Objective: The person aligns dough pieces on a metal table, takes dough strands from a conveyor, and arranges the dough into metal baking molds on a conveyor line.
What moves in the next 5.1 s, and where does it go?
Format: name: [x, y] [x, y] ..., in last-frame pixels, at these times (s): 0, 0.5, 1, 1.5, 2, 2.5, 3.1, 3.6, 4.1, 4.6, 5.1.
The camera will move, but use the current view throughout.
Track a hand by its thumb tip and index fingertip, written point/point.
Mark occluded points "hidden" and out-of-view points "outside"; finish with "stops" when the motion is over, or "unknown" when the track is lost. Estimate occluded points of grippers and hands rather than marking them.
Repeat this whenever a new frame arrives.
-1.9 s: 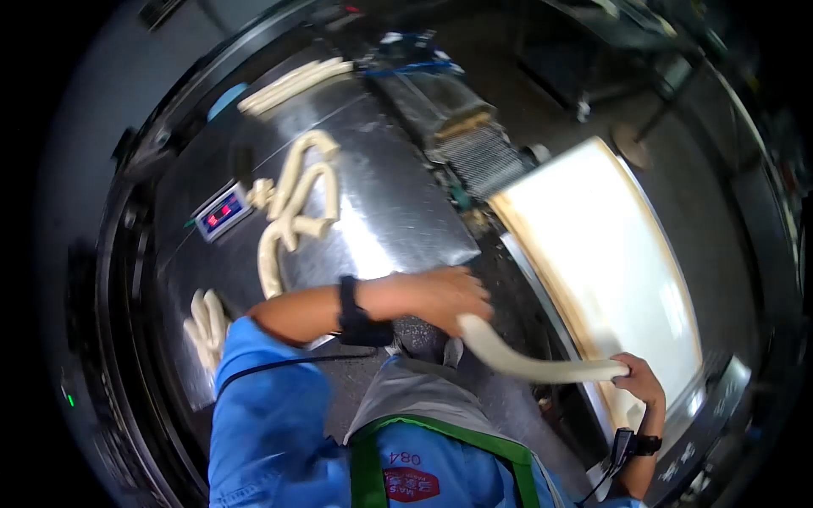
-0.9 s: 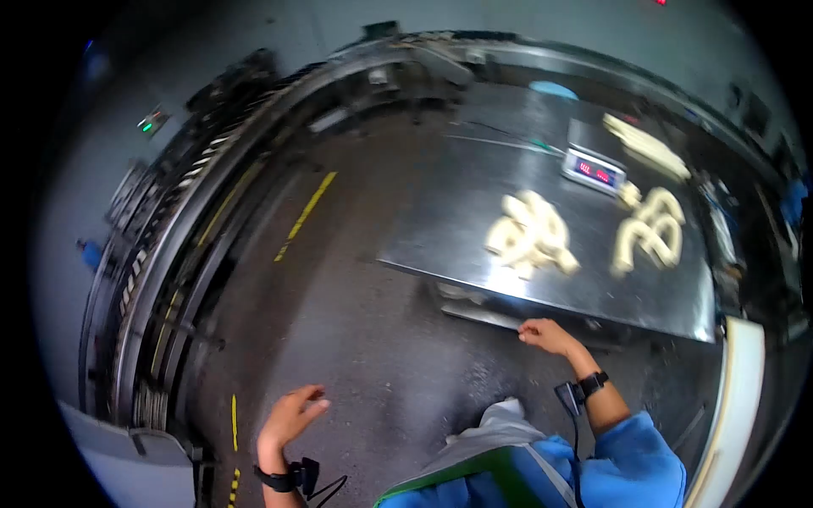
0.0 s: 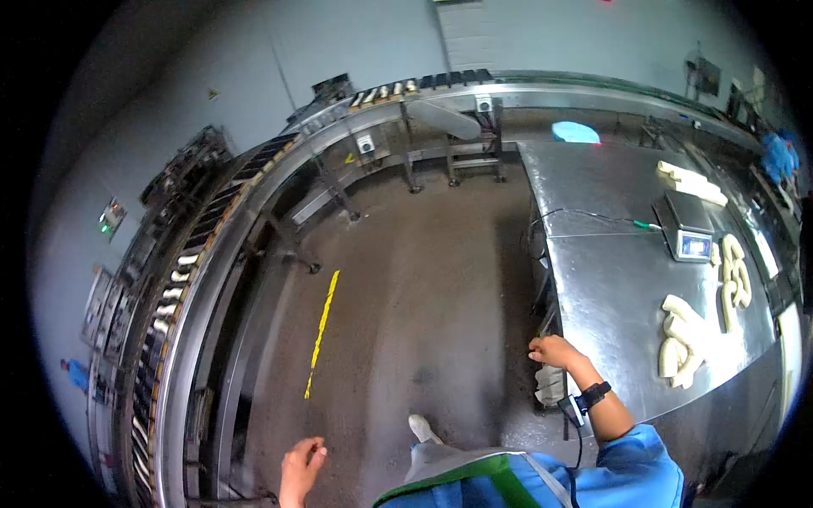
left hand: [325, 452]/[321, 443] [380, 231]/[387, 224] [392, 139]/[396, 135] [460, 95]/[465, 95] [519, 86]/[525, 88] [564, 94]/[570, 98] [603, 101]/[608, 105] [636, 109]/[640, 114] [678, 141]/[682, 146] [697, 186]/[701, 187] [708, 195]/[714, 199]
right hand: [530, 358]/[532, 350] [515, 312]/[520, 311] [501, 177]/[506, 179] [540, 185]/[545, 190] [560, 174]/[566, 176] [562, 172]/[571, 176] [562, 168]/[572, 175] [565, 169]/[573, 176] [606, 180]/[602, 185] [664, 177]/[671, 180] [682, 184]/[691, 185]

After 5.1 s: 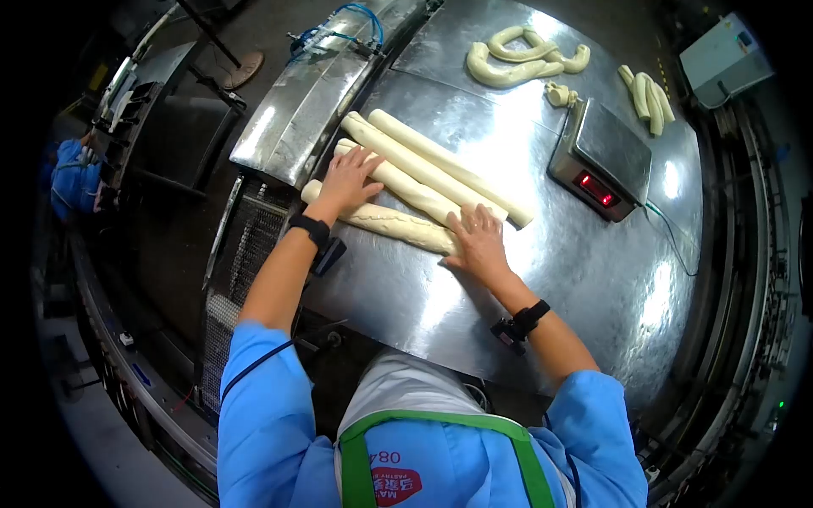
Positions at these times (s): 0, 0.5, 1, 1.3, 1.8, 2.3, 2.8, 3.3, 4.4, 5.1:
long dough log: [451, 165] [451, 165] [451, 165] [451, 165] [451, 165] [451, 165] [430, 164] [378, 272] [380, 245] [380, 245]
long dough log: [409, 189] [433, 222] [425, 206] stops
long dough log: [422, 168] [422, 168] [422, 170] [426, 187] [411, 279] [413, 284] [391, 244] stops
long dough log: hidden hidden hidden hidden [244, 235] [244, 235] [244, 235] [244, 235] [214, 301] [127, 403]
left hand: [373, 182]/[376, 156] [385, 189]/[388, 165] [363, 141]/[374, 122] [336, 179]/[342, 161] [339, 243]/[341, 229] [348, 244]/[352, 224] [376, 209]/[373, 172] [335, 266]/[344, 249] [221, 334]/[206, 321] [136, 397]/[138, 384]
right hand: [455, 251]/[454, 220] [491, 265]/[496, 246] [473, 200]/[476, 186] [504, 253]/[505, 232] [485, 297]/[495, 285] [496, 296]/[499, 281] [461, 201]/[458, 188] [466, 318]/[454, 283] [440, 265]/[443, 237] [429, 307]/[438, 267]

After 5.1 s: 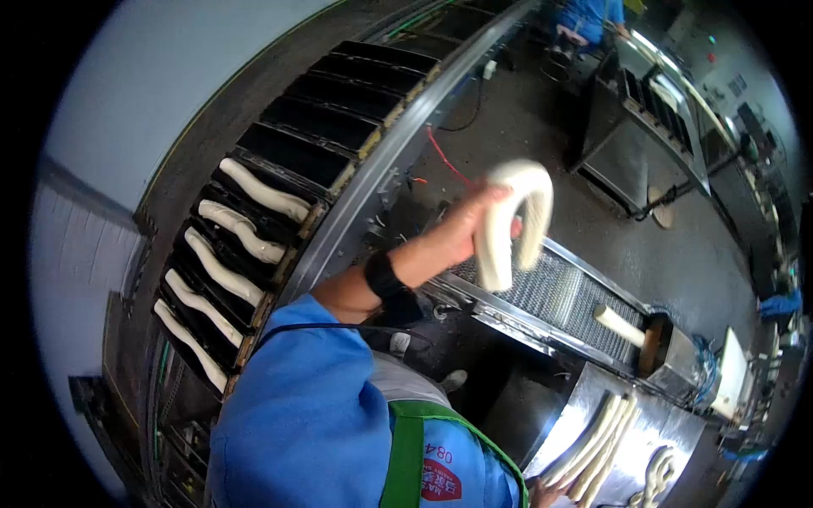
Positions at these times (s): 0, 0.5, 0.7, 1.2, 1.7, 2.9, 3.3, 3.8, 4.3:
long dough log: [586, 441] [605, 425] [619, 341] [286, 76] [282, 132] stops
cracked dough log: [608, 450] [608, 450] [608, 450] [608, 450] [608, 450] [608, 450] [608, 450] [627, 372] [601, 122]
long dough log: [598, 447] [620, 416] [639, 315] [310, 63] [322, 101] [294, 127] [308, 122] [315, 100] [299, 107]
long dough log: [518, 190] [265, 164] [259, 160] [264, 170] [265, 159] [250, 165] stops
long dough log: [620, 326] [620, 326] [620, 326] [606, 281] [586, 230] [340, 90] stops
left hand: [503, 193]/[510, 186] [283, 159]/[276, 164] [280, 154]/[263, 155] [288, 170]/[279, 166] [288, 157]/[272, 153] [346, 156]/[342, 157] [347, 146]/[337, 148] [361, 119]/[349, 118] [338, 138]/[333, 132]
right hand: [540, 481]/[565, 479] [617, 414]/[623, 401] [666, 330]/[659, 313] [298, 80]/[311, 75] [561, 195]/[560, 177] [381, 70]/[385, 74] [589, 241]/[604, 232] [610, 391]/[611, 396] [634, 158]/[616, 156]

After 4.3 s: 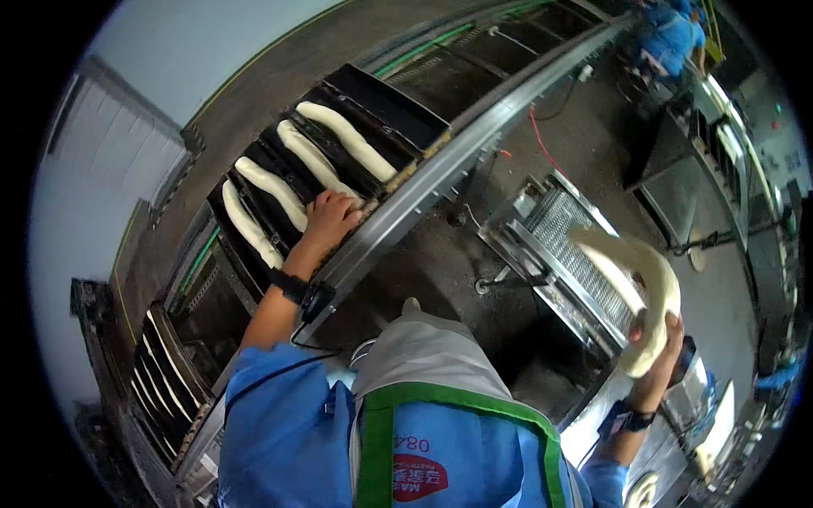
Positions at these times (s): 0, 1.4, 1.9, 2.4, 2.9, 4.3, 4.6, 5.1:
cracked dough log: [652, 279] [365, 151] [365, 151] hidden hidden hidden hidden hidden
long dough log: [314, 163] [315, 197] hidden hidden hidden hidden hidden hidden
long dough log: [612, 273] [562, 205] [655, 222] [611, 404] [617, 418] stops
long dough log: hidden hidden [643, 249] [644, 280] [656, 328] [612, 419] stops
long dough log: hidden hidden hidden [666, 327] [666, 327] [647, 293] [661, 304] [649, 441]
left hand: [356, 213]/[351, 201] [302, 165]/[296, 152] [530, 162]/[541, 152] [598, 243]/[618, 236] [641, 313]/[639, 306] [636, 292]/[650, 285] [661, 311]/[663, 305] [656, 443]/[653, 444]
right hand: [669, 319]/[652, 303] [555, 191]/[561, 180] [662, 223]/[665, 225] [586, 415]/[589, 415] [597, 434]/[606, 436] [604, 415]/[616, 421] [628, 360]/[651, 367] [631, 421]/[642, 435]

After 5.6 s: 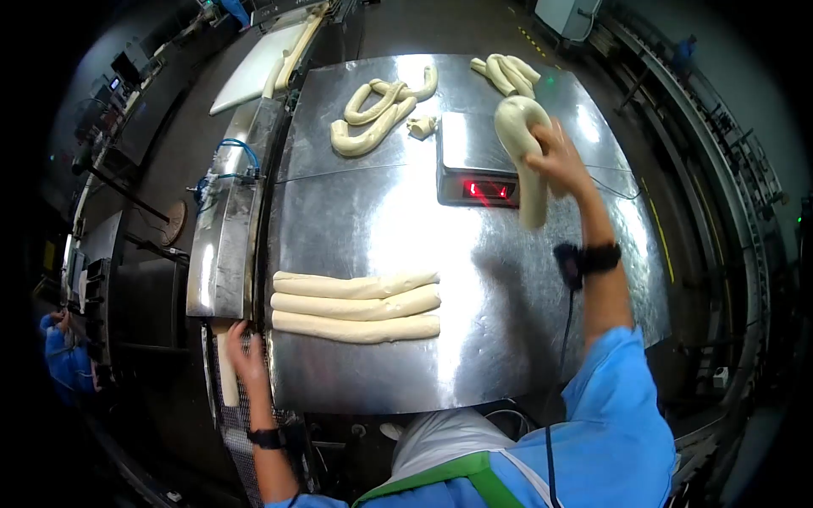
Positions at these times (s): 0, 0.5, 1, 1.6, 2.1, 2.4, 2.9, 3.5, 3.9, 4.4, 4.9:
long dough log: [523, 140] [470, 128] [473, 127] [423, 158] [273, 311] [215, 344] [311, 343] [300, 337] [300, 337] [177, 401] hidden
long dough log: [227, 371] [226, 376] [322, 361] [338, 364] outside [210, 507] [307, 357] [306, 353] [306, 353] [199, 416] hidden
long dough log: hidden hidden hidden [222, 349] [222, 349] [222, 349] [222, 349] [210, 374] [183, 414] hidden outside
left hand: [255, 343]/[242, 329] [236, 408]/[227, 403] [335, 391]/[332, 381] [358, 380]/[363, 368] outside/[241, 487] outside/[191, 484] [304, 383]/[305, 364] [218, 397]/[203, 392] [177, 424]/[182, 412] unknown
right hand: [523, 162]/[522, 134] [485, 140]/[482, 115] [483, 137]/[488, 121] [437, 145]/[426, 153] [254, 322]/[262, 312] [197, 364]/[207, 354] [370, 388]/[339, 371] [406, 372]/[383, 347] [381, 374]/[360, 343] [164, 409]/[172, 376] unknown

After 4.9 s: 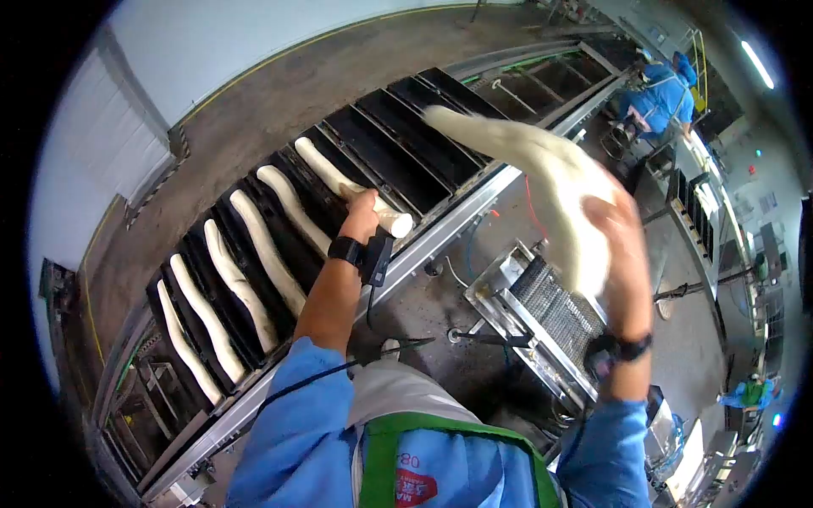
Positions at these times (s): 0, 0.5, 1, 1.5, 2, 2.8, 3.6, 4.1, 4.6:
long dough log: outside outside outside [585, 454] [614, 245] [415, 153] [375, 181] [328, 211] hidden
long dough log: [559, 165] [353, 180] [353, 180] [353, 180] [353, 180] [353, 180] [353, 180] hidden hidden
long dough log: [540, 178] [301, 201] [301, 201] [301, 201] [301, 201] [301, 201] [301, 201] hidden hidden
long dough log: [349, 188] [320, 187] [279, 228] [279, 228] [279, 228] [279, 228] [279, 228] hidden hidden
long dough log: [631, 424] [631, 424] [631, 424] [619, 344] [560, 198] [393, 165] [350, 199] [350, 199] hidden
long dough log: hidden hidden hidden hidden hidden hidden hidden [612, 258] [635, 262]
left hand: [377, 194]/[362, 189] [354, 200]/[335, 187] [567, 313]/[581, 303] [608, 341]/[606, 339] [522, 187]/[518, 168] [401, 150]/[391, 149] [359, 153]/[357, 152] [315, 219]/[308, 221] [573, 211]/[573, 207]
right hand: [582, 207]/[571, 184] [531, 247]/[534, 233] [570, 458]/[586, 458] [574, 463]/[578, 459] [626, 272]/[614, 254] [480, 180]/[473, 178] [417, 231]/[410, 223] [544, 224]/[545, 216] [629, 262]/[642, 258]

